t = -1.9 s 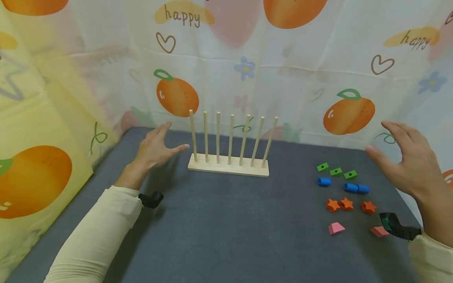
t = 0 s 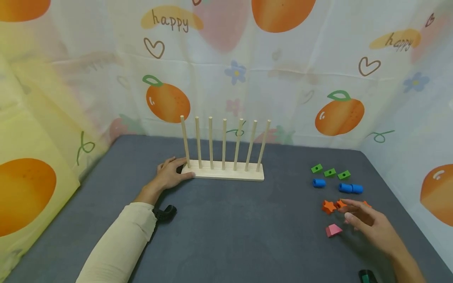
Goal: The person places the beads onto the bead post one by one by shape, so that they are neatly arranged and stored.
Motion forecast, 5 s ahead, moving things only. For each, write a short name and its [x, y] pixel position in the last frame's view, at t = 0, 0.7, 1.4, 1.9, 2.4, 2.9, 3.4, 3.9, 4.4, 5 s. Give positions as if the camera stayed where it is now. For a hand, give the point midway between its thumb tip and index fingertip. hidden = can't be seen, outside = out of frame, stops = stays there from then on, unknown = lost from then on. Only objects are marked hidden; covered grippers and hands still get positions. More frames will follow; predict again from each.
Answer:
pink trapezoid bead: [333, 230] [332, 229] [331, 225] [321, 188] [293, 157] [258, 123] [223, 108] [197, 101] [182, 105] [180, 114]
right hand: [339, 206] [326, 222] [326, 221] [319, 191] [291, 161] [255, 127] [220, 112] [192, 104] [177, 107] [174, 117]

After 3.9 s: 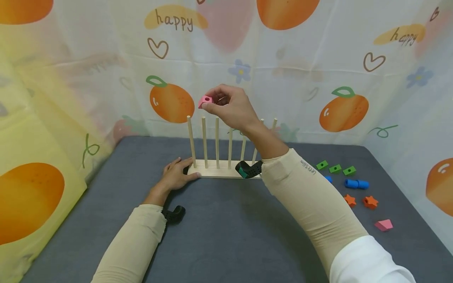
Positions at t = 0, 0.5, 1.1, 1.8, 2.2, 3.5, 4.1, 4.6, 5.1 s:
pink trapezoid bead: [205, 101] [189, 105] [187, 115] [188, 115] [189, 124] [192, 153] [193, 161] [194, 167] [194, 167]
right hand: [200, 104] [184, 108] [180, 117] [184, 110] [187, 117] [189, 147] [190, 156] [196, 158] [204, 147]

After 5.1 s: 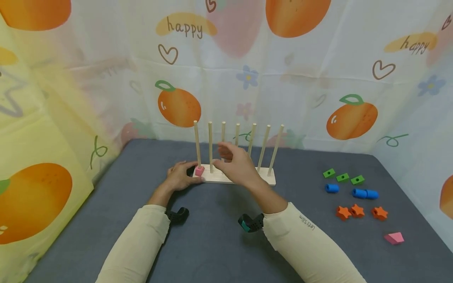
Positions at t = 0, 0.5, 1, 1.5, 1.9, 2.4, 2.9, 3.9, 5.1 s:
pink trapezoid bead: [394, 238] [394, 238] [394, 238] [394, 238] [394, 238] [394, 238] [394, 238] [399, 225] [379, 166]
right hand: [210, 151] [243, 144] [299, 148] [359, 158] [389, 172] [400, 201] [392, 217] [390, 218] [363, 164]

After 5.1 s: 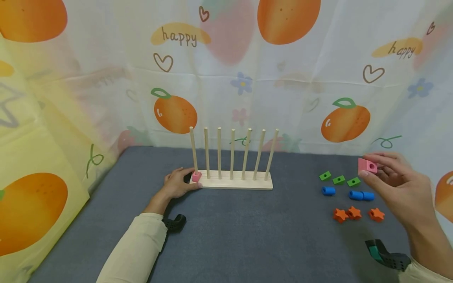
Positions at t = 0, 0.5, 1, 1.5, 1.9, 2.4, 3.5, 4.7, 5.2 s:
pink trapezoid bead: [367, 167] [332, 137] [288, 120] [239, 110] [214, 110] [200, 114] [192, 130] [196, 164] [196, 171]
right hand: [356, 166] [327, 139] [282, 119] [234, 111] [208, 111] [192, 113] [187, 126] [192, 157] [194, 161]

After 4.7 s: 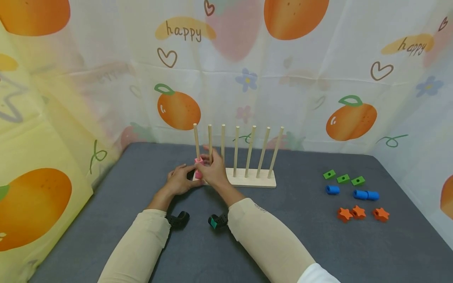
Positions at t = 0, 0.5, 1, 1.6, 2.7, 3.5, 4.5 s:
right hand: [195, 154] [198, 158] [205, 152] [238, 151] [328, 169] [343, 196] [335, 207]

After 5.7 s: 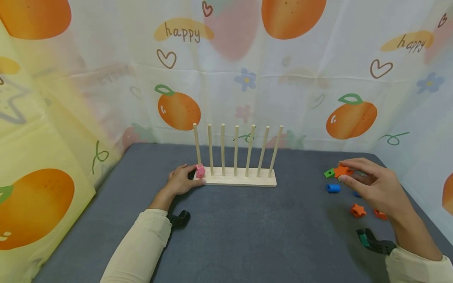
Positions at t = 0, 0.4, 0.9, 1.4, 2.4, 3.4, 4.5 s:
orange star bead: [342, 171] [328, 154] [304, 119] [259, 102] [223, 114] [223, 136] [224, 165]
right hand: [335, 172] [321, 156] [296, 120] [251, 103] [214, 115] [217, 135] [219, 163]

